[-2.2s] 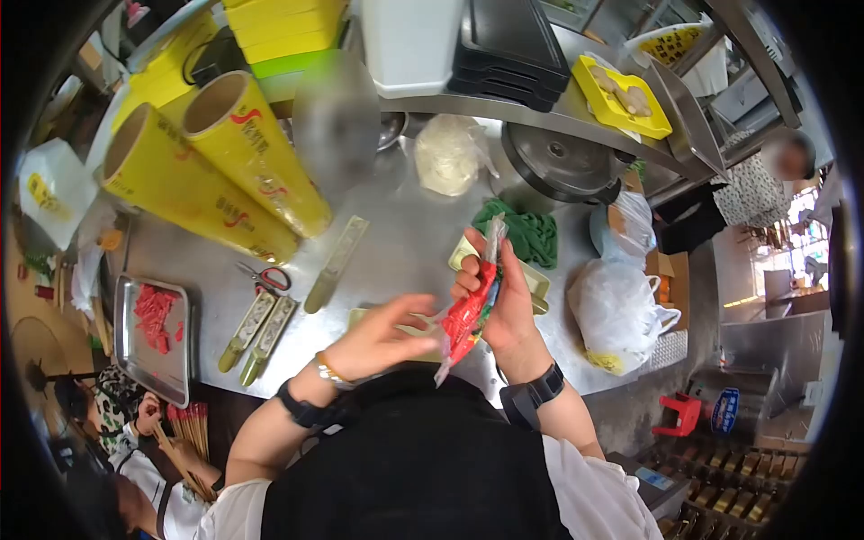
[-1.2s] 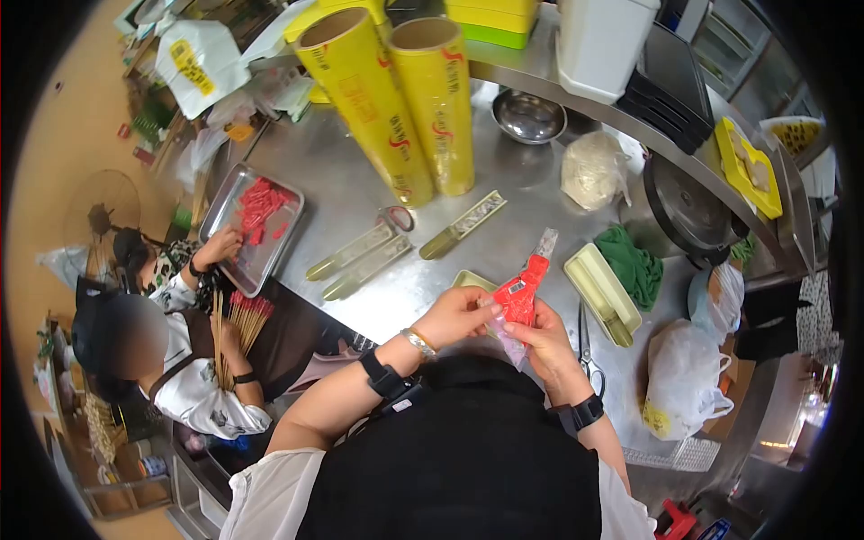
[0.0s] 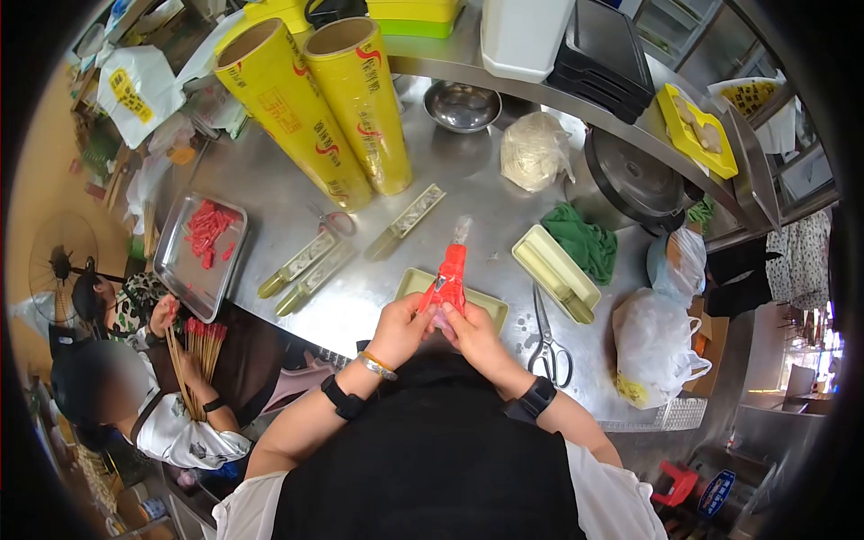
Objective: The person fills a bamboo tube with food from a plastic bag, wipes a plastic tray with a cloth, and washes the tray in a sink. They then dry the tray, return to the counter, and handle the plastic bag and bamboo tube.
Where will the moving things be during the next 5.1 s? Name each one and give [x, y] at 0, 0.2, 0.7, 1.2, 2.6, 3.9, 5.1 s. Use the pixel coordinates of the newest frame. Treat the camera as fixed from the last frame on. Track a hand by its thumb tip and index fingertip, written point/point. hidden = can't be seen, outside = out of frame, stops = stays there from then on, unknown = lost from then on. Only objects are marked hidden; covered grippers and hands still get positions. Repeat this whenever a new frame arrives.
red and clear plastic food bag: [448, 282] [436, 274] [443, 285] [439, 280] [461, 296] [464, 307] [492, 318]
left hand: [436, 306]/[439, 313] [425, 297]/[429, 302] [428, 302]/[433, 307] [435, 298]/[437, 298] [447, 342]/[448, 334] [444, 356]/[439, 354] [470, 363]/[459, 358]
right hand: [443, 304]/[431, 310] [450, 300]/[440, 312] [449, 308]/[440, 324] [449, 306]/[448, 311] [460, 309]/[449, 316] [463, 308]/[466, 330] [485, 314]/[489, 336]

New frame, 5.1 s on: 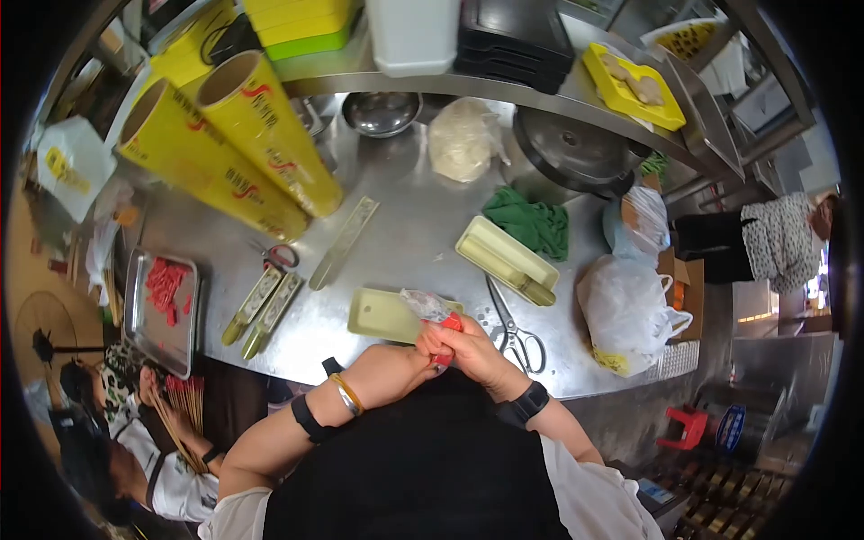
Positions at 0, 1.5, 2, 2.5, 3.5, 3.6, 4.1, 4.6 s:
red and clear plastic food bag: [441, 327] [574, 326] [587, 325] [587, 325] [569, 302] [545, 287] [515, 277] [522, 271]
pale yellow plastic tray: [506, 259] [506, 259] [506, 259] [506, 259] [403, 300] [370, 324] [360, 372] [345, 396]
green cloth: [528, 220] [528, 220] [528, 220] [528, 220] [528, 220] [528, 220] [528, 220] [552, 218]
empty bamboo-style tube with handle: [510, 271] [417, 185] stops
flat cream plastic spatula: hidden [506, 249] [512, 251] [460, 218] [409, 195] stops
left hand: [430, 374]/[420, 370] [386, 165]/[381, 167] [500, 258]/[510, 250] [455, 224]/[458, 217] [337, 272]/[338, 257] [304, 303]/[305, 290] [298, 366]/[299, 355] [282, 409]/[277, 397]
right hand: [431, 326]/[441, 347] [576, 306]/[575, 316] [594, 302]/[591, 317] [594, 302]/[591, 316] [571, 288]/[564, 294] [546, 276]/[541, 278] [513, 262]/[528, 238] [567, 215]/[569, 195]

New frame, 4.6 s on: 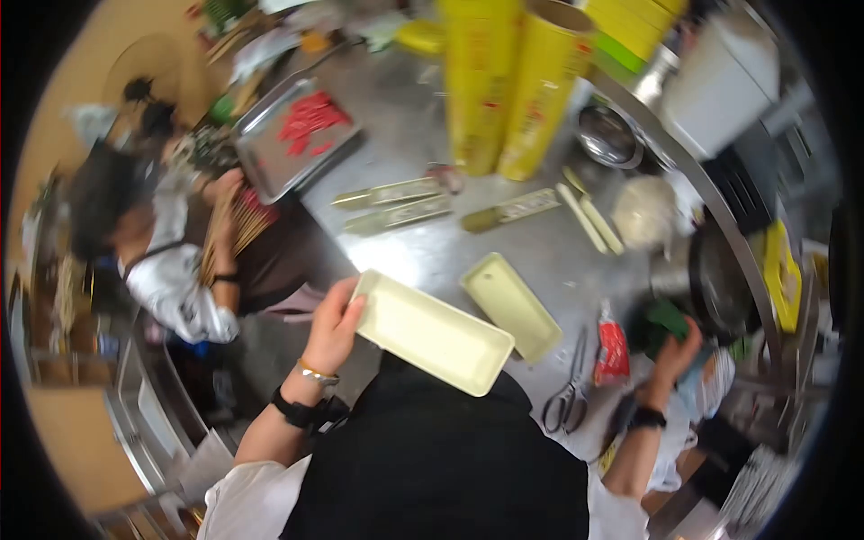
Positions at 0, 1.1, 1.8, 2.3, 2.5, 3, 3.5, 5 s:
pale yellow plastic tray: [432, 332] [193, 439] [208, 496] [209, 490] [198, 476] [179, 458] [179, 468] [155, 415]
green cloth: [663, 325] [219, 375] [140, 404] [138, 396] [140, 376] [153, 349] [161, 328] [121, 330]
left hand: [362, 298]/[364, 284] [196, 478]/[196, 470] [217, 524]/[220, 524] [196, 508]/[204, 510] [182, 492]/[189, 494] [168, 478]/[172, 480] [174, 491]/[179, 492] [155, 426]/[162, 433]
right hand: [675, 332]/[687, 319] [212, 379]/[202, 356] [122, 402]/[130, 405] [130, 398]/[132, 398] [133, 378]/[135, 378] [142, 349]/[145, 349] [146, 332]/[150, 332] [120, 340]/[116, 338]

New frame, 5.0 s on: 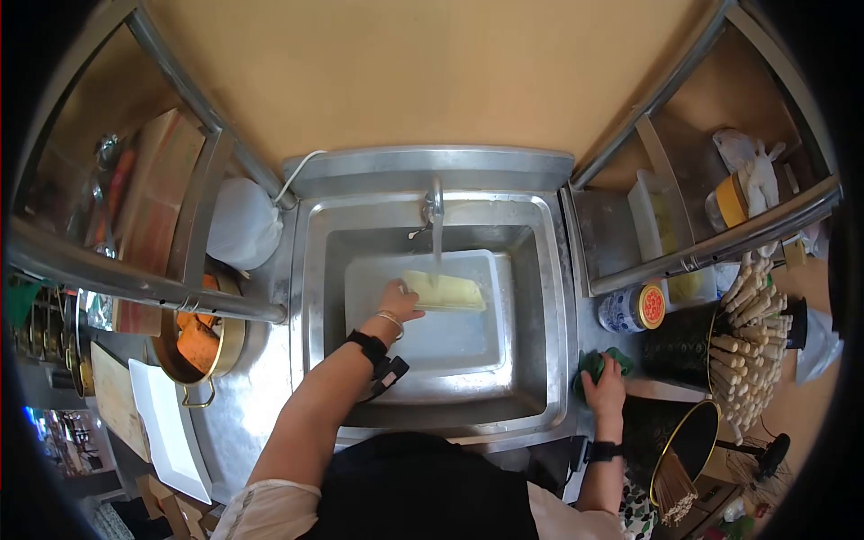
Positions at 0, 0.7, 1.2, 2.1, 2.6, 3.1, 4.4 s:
pale yellow plastic tray: [443, 292] [416, 302] [450, 284] [362, 328] [333, 351] [352, 349] [358, 348]
left hand: [417, 295]/[405, 280] [405, 306]/[389, 285] [449, 287]/[431, 262] [305, 355]/[296, 314] [271, 351]/[271, 338] [325, 396]/[309, 345] [336, 387]/[314, 348]
right hand: [589, 374]/[604, 356] [420, 268]/[418, 266] [456, 311]/[450, 303] [409, 313]/[416, 276] [389, 340]/[383, 298] [356, 356]/[363, 319] [360, 402]/[364, 384]

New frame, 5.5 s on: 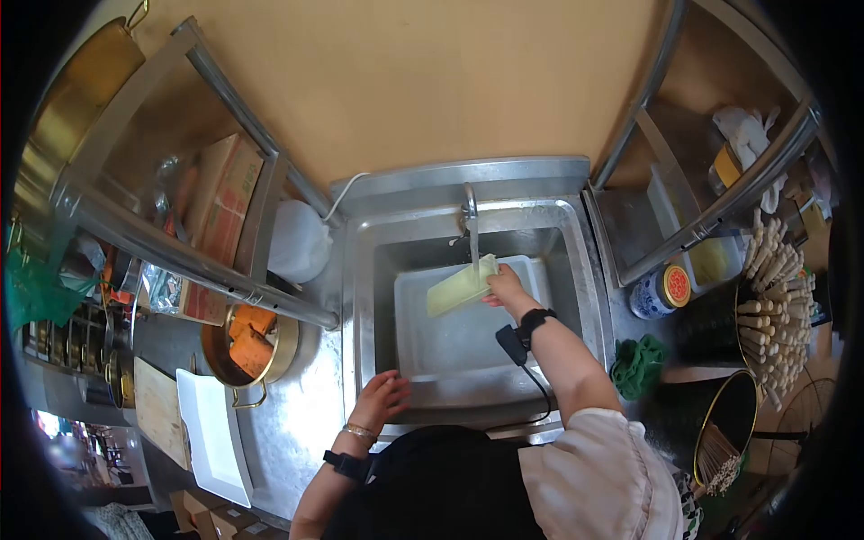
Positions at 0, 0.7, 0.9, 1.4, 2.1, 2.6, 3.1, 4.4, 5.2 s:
pale yellow plastic tray: [462, 285] [474, 315] [454, 338] [417, 326] [391, 364] [408, 367] [411, 413] [284, 510] [239, 518]
green cloth: [637, 366] [637, 366] [637, 366] [637, 366] [637, 366] [637, 366] [637, 366] [346, 435] [271, 482]
left hand: [391, 379]/[396, 372] [395, 389]/[396, 380] [407, 383]/[391, 355] [393, 366]/[391, 342] [367, 399]/[365, 378] [360, 379]/[361, 368] [370, 415]/[371, 410] [275, 524]/[268, 516] outside/[242, 535]
right hand: [487, 280]/[487, 269] [492, 313]/[480, 301] [481, 334]/[465, 325] [454, 292]/[447, 292] [466, 211]/[460, 226] [513, 349]/[509, 337] [534, 393]/[531, 385] [340, 426]/[340, 403] [298, 503]/[280, 496]

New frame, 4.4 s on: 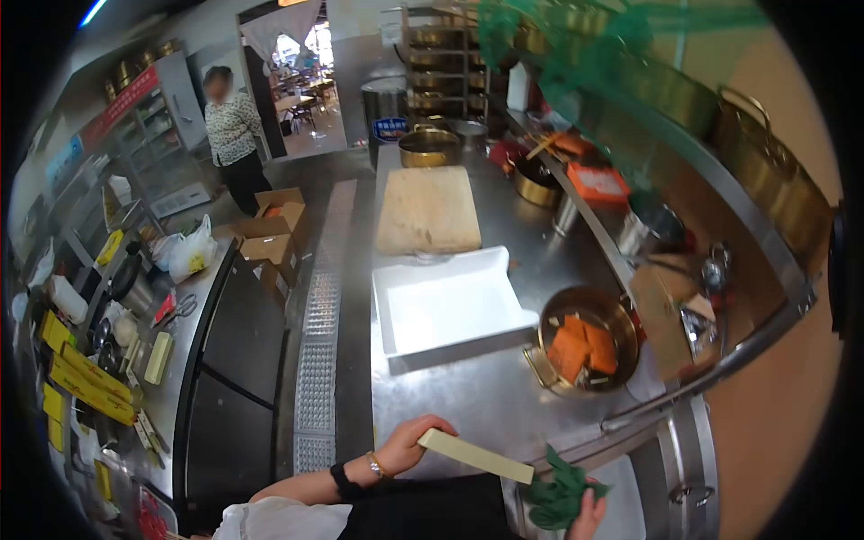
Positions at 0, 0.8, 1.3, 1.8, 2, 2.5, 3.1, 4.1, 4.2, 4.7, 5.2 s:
pale yellow plastic tray: [475, 456] [378, 349] [402, 366] [398, 347] [350, 313] [219, 322] [189, 327] [162, 390] [165, 392] [179, 389] [178, 386]
green cloth: [562, 491] [446, 396] [446, 408] [436, 410] [440, 397] hidden hidden [152, 283] stops
left hand: [436, 437]/[452, 433] [343, 363]/[347, 345] [362, 373]/[372, 354] [354, 342]/[368, 326] [317, 322]/[327, 305] [212, 348]/[209, 336] [182, 350]/[180, 344] [160, 409]/[158, 409] [162, 411]/[160, 412] [176, 408]/[174, 410] [176, 404]/[175, 406]
right hand: [584, 492]/[588, 479] [436, 434]/[434, 410] [433, 430]/[439, 404] [409, 441]/[418, 410] [396, 417]/[406, 389] [357, 354]/[358, 345] [287, 294]/[293, 301] [136, 272]/[133, 266] [136, 275]/[131, 269] [167, 333]/[163, 331] [159, 339]/[156, 340]

